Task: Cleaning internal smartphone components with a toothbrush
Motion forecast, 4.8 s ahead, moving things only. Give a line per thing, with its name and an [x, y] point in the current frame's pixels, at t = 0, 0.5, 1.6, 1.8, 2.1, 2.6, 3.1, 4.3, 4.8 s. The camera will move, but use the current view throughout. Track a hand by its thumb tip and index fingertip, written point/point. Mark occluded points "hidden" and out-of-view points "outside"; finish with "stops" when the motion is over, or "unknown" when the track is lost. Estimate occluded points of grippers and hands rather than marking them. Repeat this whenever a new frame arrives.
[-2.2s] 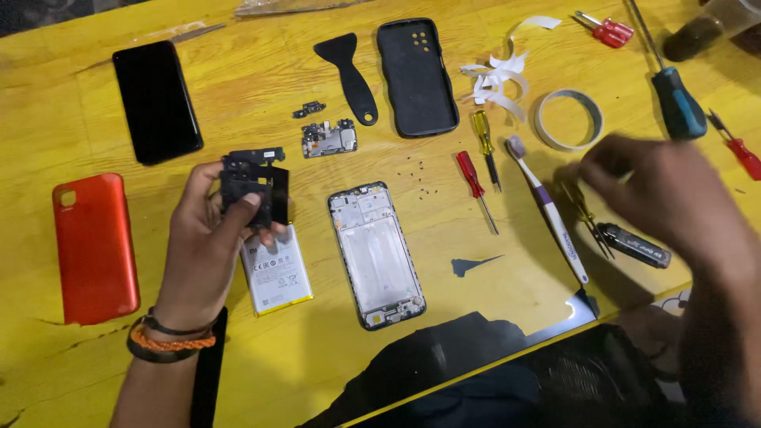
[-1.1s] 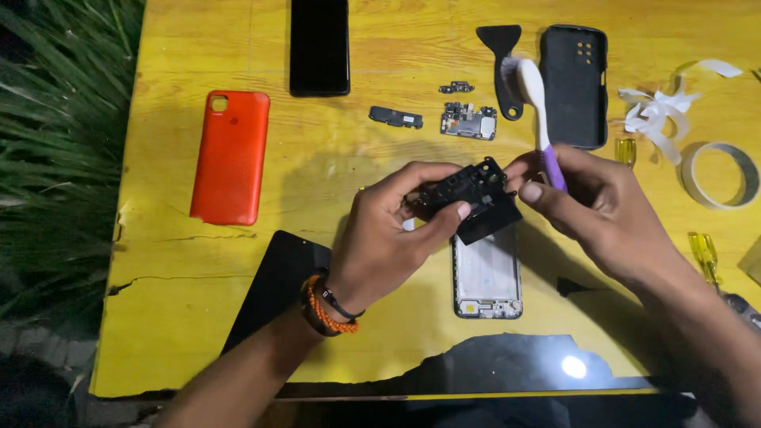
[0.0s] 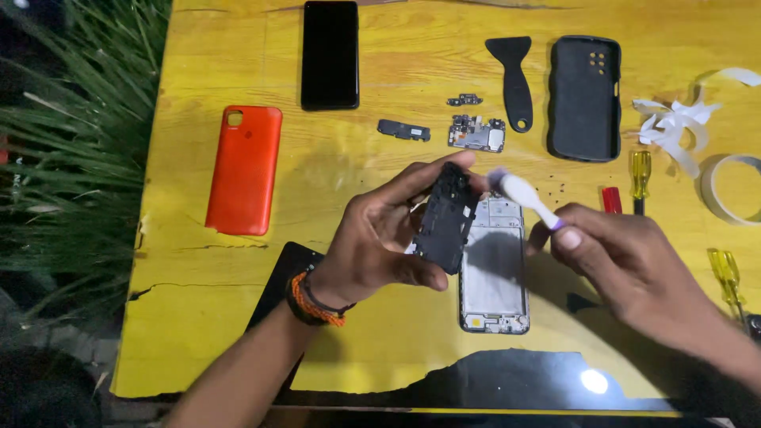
white and purple toothbrush: [561, 227] [540, 227] [538, 229] [517, 273] [528, 246] [519, 265] [511, 278] [521, 265] [527, 251]
black plastic motherboard cover: [447, 219] [459, 233] [461, 230] [465, 231] [463, 247] [466, 237] [464, 233] [459, 237] [467, 247]
left hand: [444, 286]/[463, 159] [449, 288]/[475, 182] [455, 297]/[465, 175] [458, 303]/[470, 181] [464, 299]/[481, 192] [467, 302]/[476, 184] [461, 292]/[470, 184] [463, 295]/[469, 185] [469, 302]/[475, 192]
right hand: [560, 233]/[567, 268] [538, 234]/[530, 245] [534, 237]/[519, 245] [523, 285]/[518, 296] [524, 255]/[531, 276] [516, 274]/[514, 294] [506, 287]/[508, 301] [517, 276]/[511, 289] [523, 261]/[522, 272]

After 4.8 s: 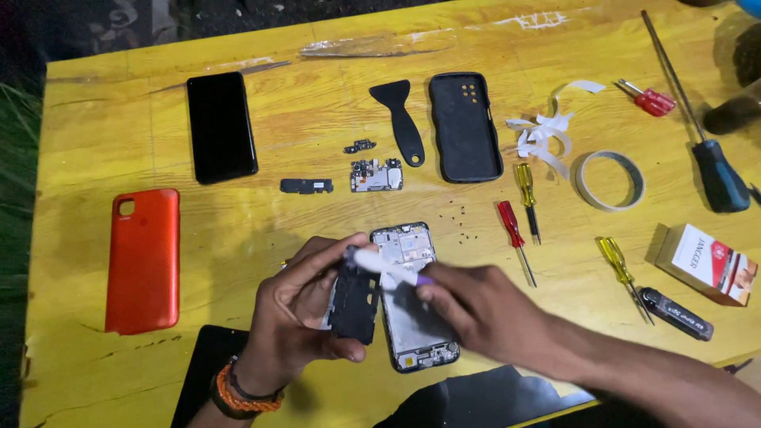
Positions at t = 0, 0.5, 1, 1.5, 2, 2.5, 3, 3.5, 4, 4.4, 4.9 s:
white and purple toothbrush: [427, 282] [431, 275] [425, 290] [415, 332] [416, 333] [412, 327] [449, 270] [427, 309] [415, 332] [415, 343] [417, 332]
left hand: [359, 357]/[359, 241] [361, 352]/[360, 237] [357, 359]/[356, 242] [355, 362]/[354, 244] [362, 365]/[359, 244] [357, 359]/[351, 239] [355, 359]/[335, 229] [367, 360]/[357, 237] [367, 366]/[355, 238] [355, 368]/[350, 233] [367, 371]/[358, 241]
right hand: [423, 294]/[429, 302] [425, 285]/[435, 293] [421, 301]/[427, 309] [408, 340]/[406, 344] [409, 343]/[418, 348] [406, 338]/[415, 344] [446, 277]/[453, 289] [424, 318]/[417, 321] [408, 344]/[415, 350] [411, 356]/[423, 362] [410, 341]/[422, 349]

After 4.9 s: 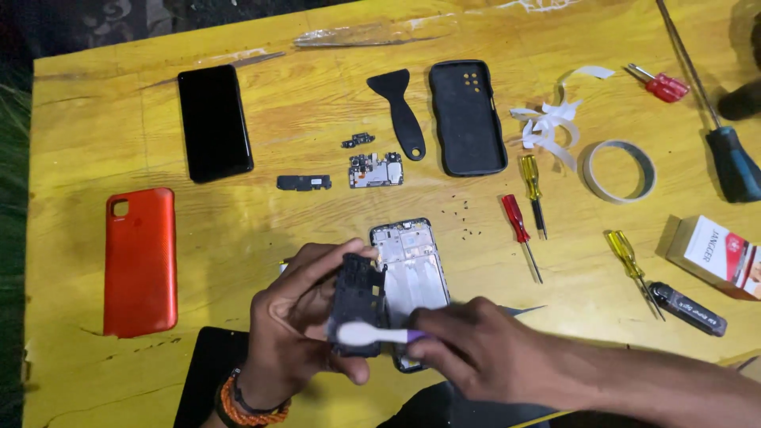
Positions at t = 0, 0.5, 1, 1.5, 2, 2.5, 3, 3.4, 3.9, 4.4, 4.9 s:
white and purple toothbrush: [417, 336] [417, 335] [413, 345] [418, 336] [420, 315] [425, 282] [426, 296] [435, 275] [475, 263] [535, 314] [479, 361]
black plastic motherboard cover: [358, 303] [363, 303] [347, 296] [366, 313] [357, 306] [350, 297] [358, 306] [364, 303] [413, 342] [418, 310] [401, 305]
left hand: [363, 382]/[353, 244] [369, 377]/[359, 246] [348, 370]/[337, 243] [370, 391]/[362, 256] [362, 382]/[347, 248] [358, 360]/[340, 238] [362, 373]/[351, 247] [374, 364]/[359, 244] [410, 409]/[414, 281] [411, 339]/[376, 241] [423, 346]/[386, 254]
right hand: [410, 346]/[422, 353] [411, 347]/[423, 352] [408, 360]/[419, 362] [410, 351]/[424, 352] [415, 328]/[422, 338] [421, 291]/[431, 299] [421, 310]/[429, 322] [429, 287]/[432, 293] [437, 305]/[433, 268] [453, 318]/[464, 300] [430, 353]/[432, 331]

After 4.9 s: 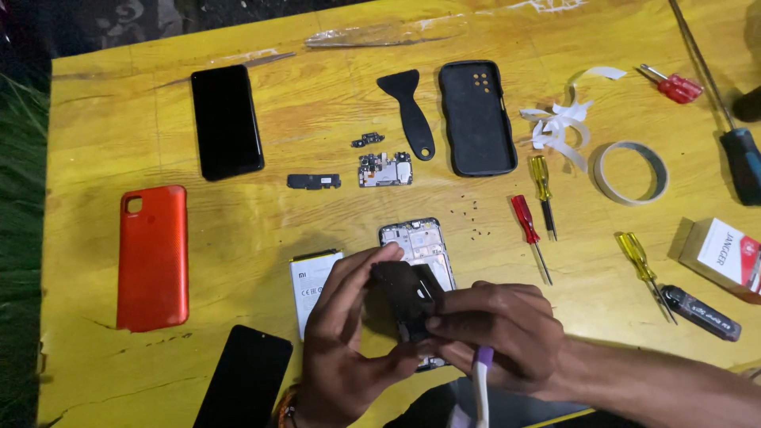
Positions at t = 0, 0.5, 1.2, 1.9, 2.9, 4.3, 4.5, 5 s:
white and purple toothbrush: [484, 355] [486, 296] [531, 215] [554, 224] [535, 205] [436, 315] [428, 341] [441, 287]
black plastic motherboard cover: [407, 300] [347, 268] [477, 266] [501, 247] [474, 248] [384, 292] [390, 302] [372, 301]
black phone display panel: [244, 380] [244, 380] [235, 395] [245, 395] [221, 220] [233, 267] stops
left hand: [428, 340]/[393, 249] [374, 316]/[316, 215] [280, 416]/[230, 355] [273, 396]/[200, 360] [299, 233]/[252, 191] [378, 366]/[367, 242] [388, 380]/[375, 252] [364, 368]/[359, 244]
right hand: [435, 347]/[437, 325] [446, 312]/[457, 307] [498, 256]/[496, 236] [526, 239]/[524, 209] [497, 239]/[499, 224] [439, 323]/[427, 323] [429, 351]/[420, 344] [446, 297]/[441, 306]

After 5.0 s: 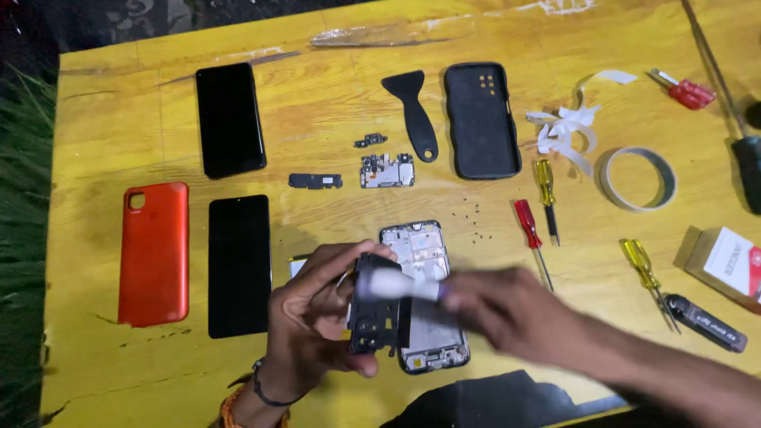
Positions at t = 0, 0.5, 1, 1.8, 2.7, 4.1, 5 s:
white and purple toothbrush: [447, 291] [455, 279] [445, 339] [450, 325] [439, 345] [442, 334] [449, 300]
black plastic motherboard cover: [378, 304] [395, 306] [382, 295] [399, 306] [386, 310] [392, 304] [368, 300]
left hand: [369, 373]/[366, 246] [386, 366]/[372, 246] [365, 371]/[361, 245] [388, 379]/[381, 251] [373, 384]/[368, 258] [384, 379]/[375, 256] [360, 374]/[347, 249]
right hand: [452, 302]/[447, 310] [459, 292]/[456, 303] [445, 345]/[434, 342] [448, 338]/[450, 348] [438, 356]/[440, 357] [443, 349]/[435, 346] [457, 311]/[457, 326]

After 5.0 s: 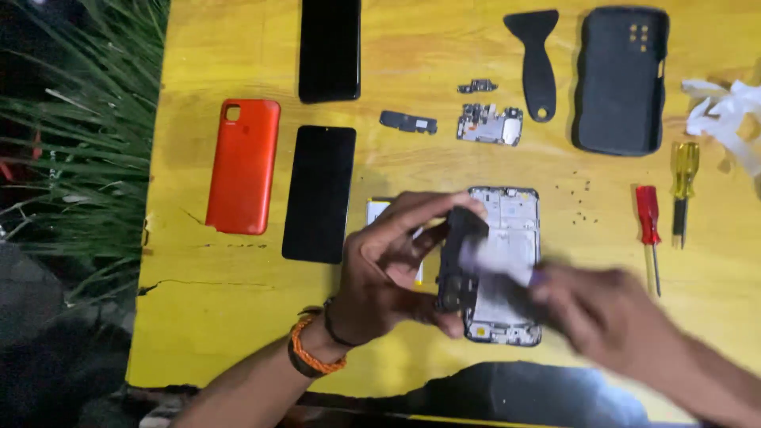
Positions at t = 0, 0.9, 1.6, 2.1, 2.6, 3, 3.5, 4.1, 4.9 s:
white and purple toothbrush: [537, 279] [536, 293] [674, 209] [680, 213] [679, 213] [691, 207] [698, 208] [637, 224] [596, 254]
black plastic motherboard cover: [463, 259] [473, 268] [388, 177] [407, 164] [419, 169] [430, 173] [413, 168] stops
small black loudspeaker module: [408, 122] [408, 122] [408, 122] [408, 122] [419, 123] [420, 117] [419, 118] [582, 244] [511, 255]
left hand: [454, 334]/[458, 200] [465, 341]/[470, 207] [418, 202]/[377, 122] [389, 149]/[413, 129] [393, 122]/[423, 114] [415, 164]/[436, 152] [409, 129]/[421, 106] [571, 286]/[589, 211] [510, 320]/[517, 197]
right hand: [547, 294]/[538, 309] [547, 300]/[540, 323] [680, 215]/[617, 221] [686, 211]/[630, 227] [686, 212]/[667, 269] [696, 205]/[652, 240] [707, 206]/[645, 217] [582, 255]/[568, 219] [618, 253]/[553, 283]

